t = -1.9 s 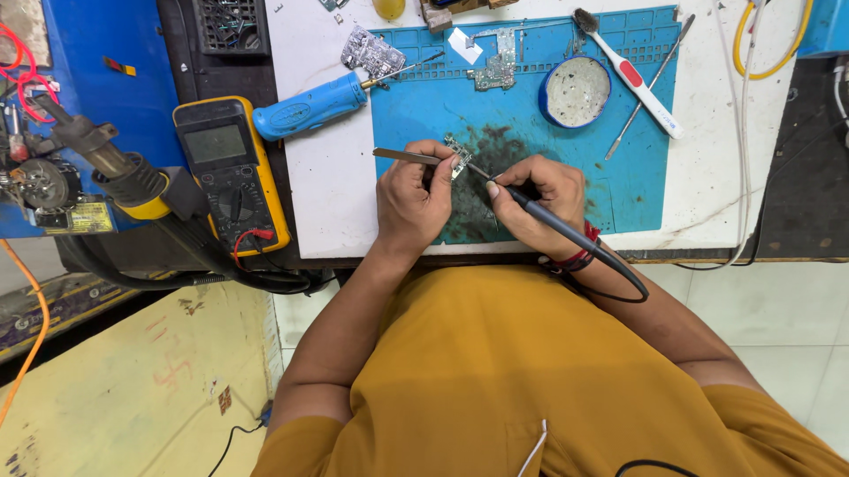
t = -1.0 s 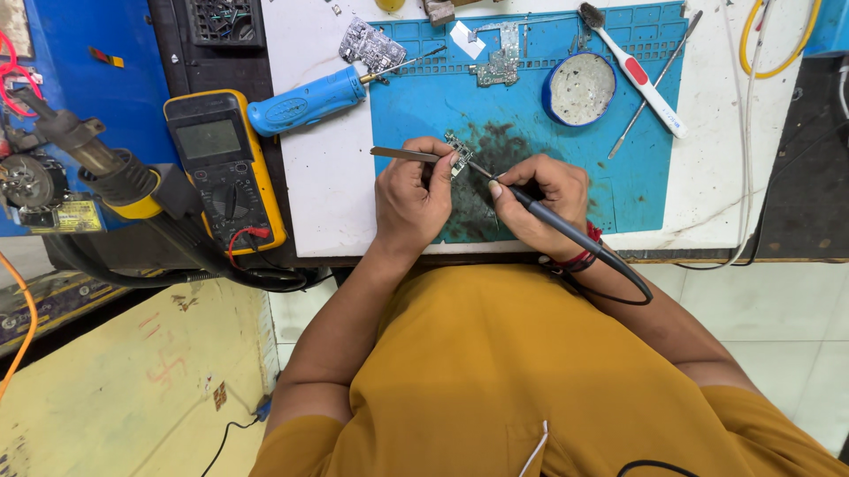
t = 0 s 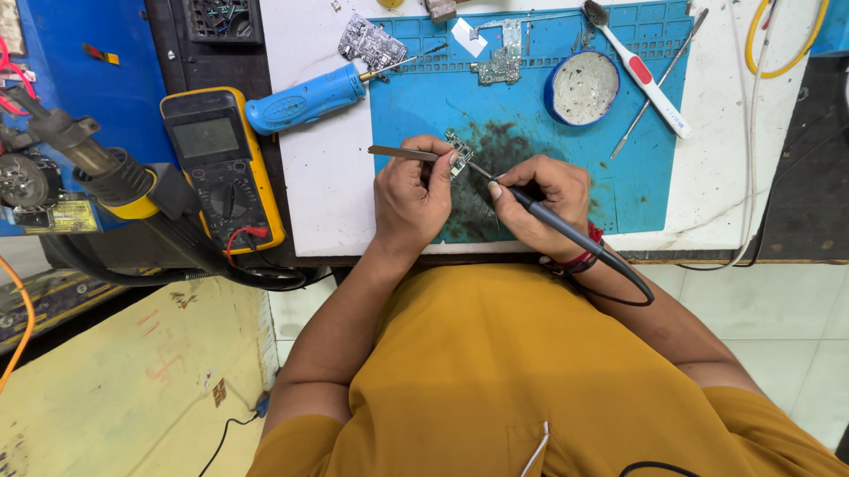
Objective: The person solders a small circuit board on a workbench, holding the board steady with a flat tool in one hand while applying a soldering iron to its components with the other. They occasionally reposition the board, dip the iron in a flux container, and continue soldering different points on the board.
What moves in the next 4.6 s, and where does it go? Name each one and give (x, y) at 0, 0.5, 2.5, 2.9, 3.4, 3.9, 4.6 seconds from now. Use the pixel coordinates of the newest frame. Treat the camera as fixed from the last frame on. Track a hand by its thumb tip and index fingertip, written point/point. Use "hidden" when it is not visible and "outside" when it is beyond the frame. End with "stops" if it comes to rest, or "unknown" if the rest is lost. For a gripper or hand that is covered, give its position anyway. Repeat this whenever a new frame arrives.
dark grey soldering iron: (549, 217) (548, 215) (547, 214) (550, 212) (616, 179) (597, 119) (607, 119)
flat metal tweezers: (413, 155) (412, 154) (414, 154) (412, 151) (405, 156) (425, 185) (518, 108)
small green circuit board: (459, 152) (459, 151) (459, 151) (458, 151) (459, 153) (460, 155) (432, 165)
left hand: (453, 151)/(447, 149) (452, 150)/(446, 149) (455, 152)/(447, 148) (454, 151)/(445, 148) (455, 155)/(448, 142) (468, 157)/(461, 130) (552, 103)/(553, 90)
right hand: (495, 186)/(509, 183) (495, 184)/(509, 184) (496, 183)/(508, 182) (500, 177)/(513, 171) (575, 137)/(582, 114) (545, 120)/(604, 68) (551, 123)/(627, 55)

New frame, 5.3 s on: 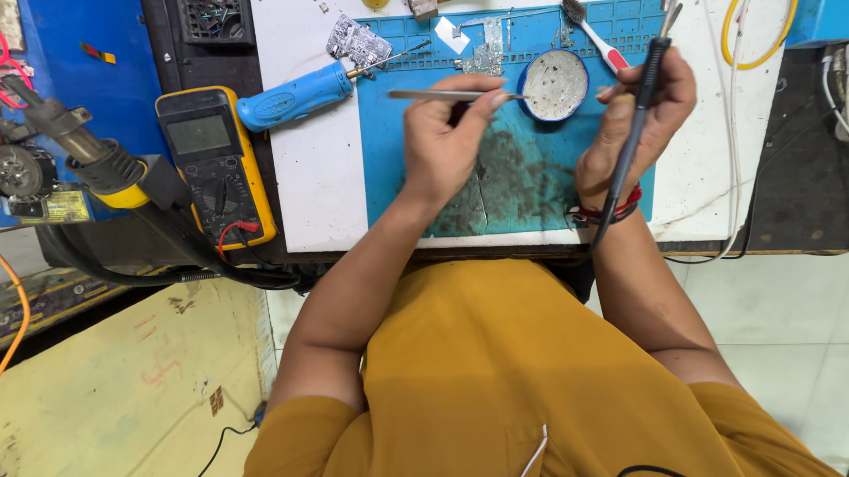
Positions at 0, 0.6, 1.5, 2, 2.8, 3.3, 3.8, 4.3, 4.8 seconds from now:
dark grey soldering iron: (639, 117) (535, 192) (535, 196) (535, 197) (533, 198) (532, 202) (540, 192) (579, 168) (533, 206)
flat metal tweezers: (454, 95) (395, 151) (401, 153) (401, 154) (397, 151) stops
left hand: (499, 97)/(500, 85) (436, 147)/(431, 145) (439, 147)/(434, 146) (439, 147)/(434, 146) (435, 146)/(432, 146) (436, 147)/(432, 147) (435, 146)/(431, 147) (432, 144)/(426, 145) (432, 143)/(423, 142)
right hand: (614, 100)/(664, 54) (493, 167)/(501, 160) (493, 166)/(501, 169) (493, 167)/(500, 170) (492, 167)/(499, 170) (491, 170)/(499, 173) (502, 157)/(515, 151) (525, 146)/(529, 140) (486, 180)/(496, 174)

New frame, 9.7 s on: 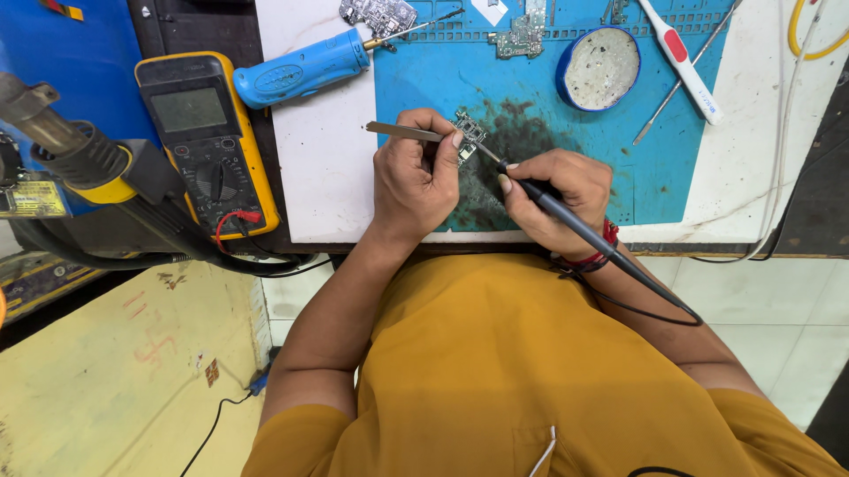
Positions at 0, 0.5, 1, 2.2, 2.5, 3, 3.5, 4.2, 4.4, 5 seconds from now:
dark grey soldering iron: (556, 209) (555, 211) (556, 208) (554, 209) (553, 210) (554, 209) (556, 206) (577, 190) stops
flat metal tweezers: (413, 133) (411, 133) (409, 134) (410, 134) (410, 135) (407, 135) (407, 135) (414, 136) (413, 156) (420, 186)
left hand: (458, 132)/(447, 128) (454, 132)/(443, 128) (454, 131)/(441, 129) (455, 130)/(443, 127) (454, 133)/(442, 128) (452, 132)/(439, 128) (452, 131)/(439, 127) (457, 133)/(445, 130) (452, 146)/(442, 141) (458, 161)/(452, 154)
right hand: (508, 179)/(517, 172) (507, 181)/(516, 173) (506, 180)/(514, 172) (504, 178)/(514, 168) (503, 182)/(511, 172) (503, 180)/(513, 170) (503, 178)/(513, 169) (521, 159)/(536, 146) (518, 162)/(525, 156) (517, 162)/(521, 157)

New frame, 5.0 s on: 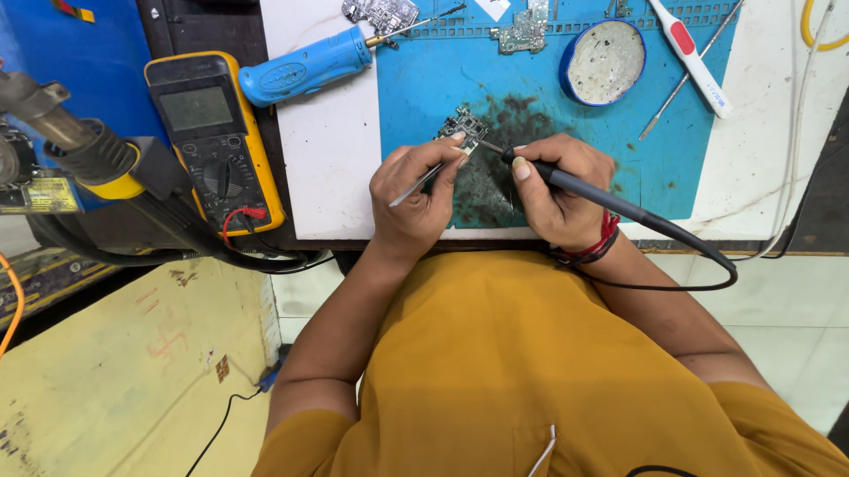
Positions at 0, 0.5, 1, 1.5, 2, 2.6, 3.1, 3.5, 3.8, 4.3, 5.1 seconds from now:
dark grey soldering iron: (578, 187) (577, 183) (577, 181) (565, 195) (559, 201) (558, 201) (556, 202) stops
right hand: (520, 158)/(525, 153) (516, 154)/(520, 149) (517, 152)/(521, 147) (511, 162)/(514, 158) (508, 167)/(514, 163) stops

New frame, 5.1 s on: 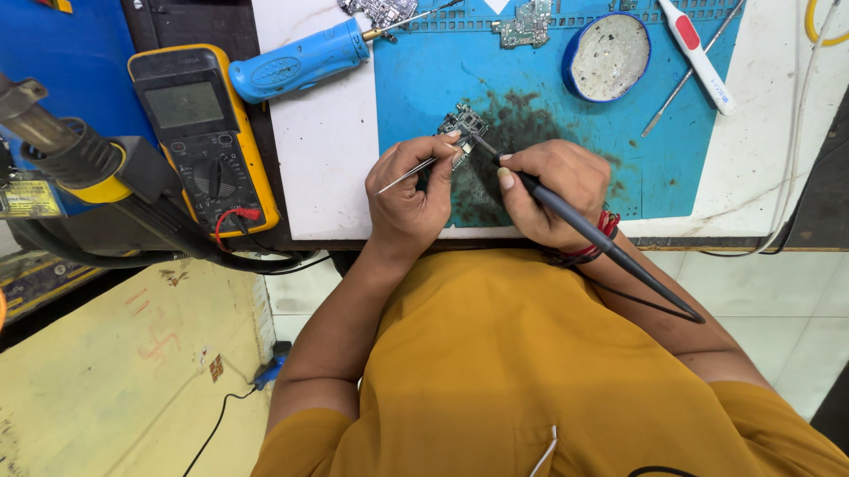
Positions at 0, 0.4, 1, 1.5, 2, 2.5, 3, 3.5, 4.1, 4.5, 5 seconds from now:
dark grey soldering iron: (553, 203) (556, 200) (553, 202) (578, 192) (624, 87) (644, 86) (673, 95) (667, 94) (650, 132) (584, 193) (574, 192)
flat metal tweezers: (414, 170) (413, 170) (411, 167) (410, 164) (419, 165) (509, 108) (504, 69) (508, 68) (425, 128) (416, 172) (412, 179)
round blue flux tin: (608, 57) (608, 57) (608, 57) (608, 57) (605, 61) (579, 60) stops
left hand: (455, 152)/(447, 149) (455, 152)/(446, 150) (452, 152)/(443, 151) (452, 150)/(441, 146) (464, 151)/(449, 143) (547, 90)/(552, 65) (548, 67)/(543, 42) (551, 64)/(550, 47) (470, 118)/(463, 106) (458, 158)/(450, 153) (456, 158)/(448, 156)
right hand: (506, 168)/(513, 163) (507, 166)/(514, 163) (505, 169)/(511, 163) (530, 155)/(533, 137) (563, 99)/(668, 2) (568, 92)/(682, 2) (623, 67)/(714, 10) (618, 67)/(704, 14) (626, 91)/(646, 39) (533, 158)/(538, 146) (525, 161)/(529, 156)

